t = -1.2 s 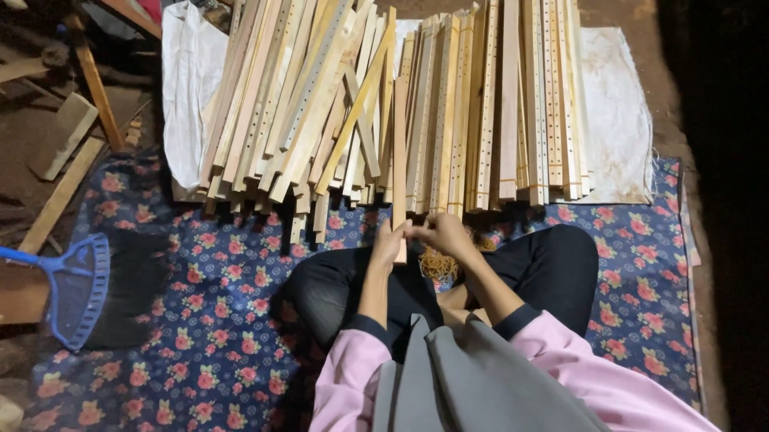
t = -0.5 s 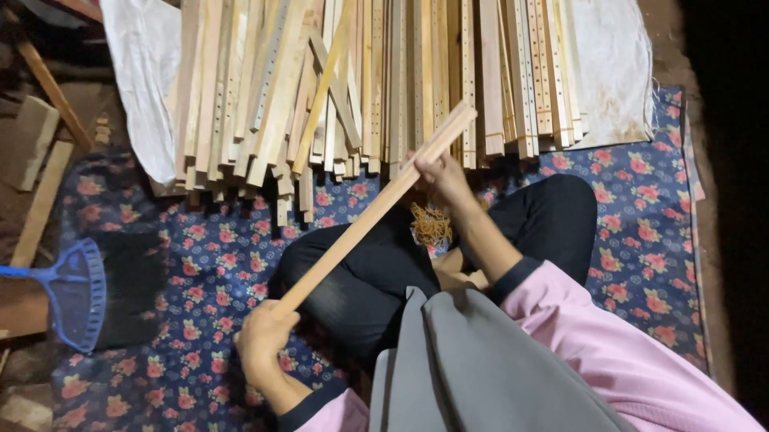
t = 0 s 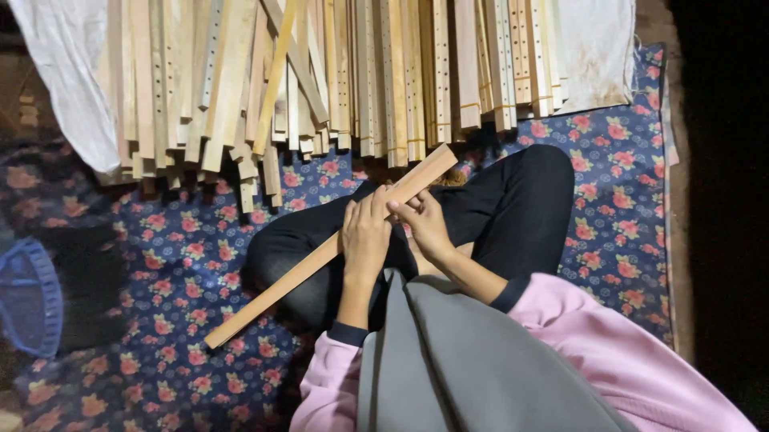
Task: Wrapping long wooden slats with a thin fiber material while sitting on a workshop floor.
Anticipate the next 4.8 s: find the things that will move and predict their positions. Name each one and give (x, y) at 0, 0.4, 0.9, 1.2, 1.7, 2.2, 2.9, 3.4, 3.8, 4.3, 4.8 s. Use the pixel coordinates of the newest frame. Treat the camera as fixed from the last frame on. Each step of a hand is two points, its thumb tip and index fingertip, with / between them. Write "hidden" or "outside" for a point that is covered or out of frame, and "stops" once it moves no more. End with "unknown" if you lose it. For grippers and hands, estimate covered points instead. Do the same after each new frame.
bundle of long wooden slats: (330, 247) (325, 254) (326, 257) (328, 258) (327, 257) (326, 255) (329, 262) (329, 261) (329, 262) (329, 261) (330, 269)
thin yellow rubber band: hidden hidden hidden hidden hidden hidden hidden (453, 185) (433, 203) stops
left hand: (389, 219)/(382, 187) (393, 225)/(379, 202) (396, 227)/(381, 205) (396, 228)/(383, 206) (420, 188)/(407, 202) (421, 192)/(410, 203) (424, 196)/(412, 210) (421, 199)/(415, 210) (412, 195)/(414, 203) (413, 195)/(415, 202) (421, 209)/(423, 217)
right hand: (391, 205)/(400, 188) (439, 184)/(447, 158) (436, 184)/(445, 163) (439, 185)/(448, 165) (443, 180)/(436, 184) (431, 187)/(429, 188) (459, 181)/(456, 176) (451, 187)/(455, 145) (438, 233)/(441, 234) (471, 216)/(464, 188) (476, 187)/(459, 185)

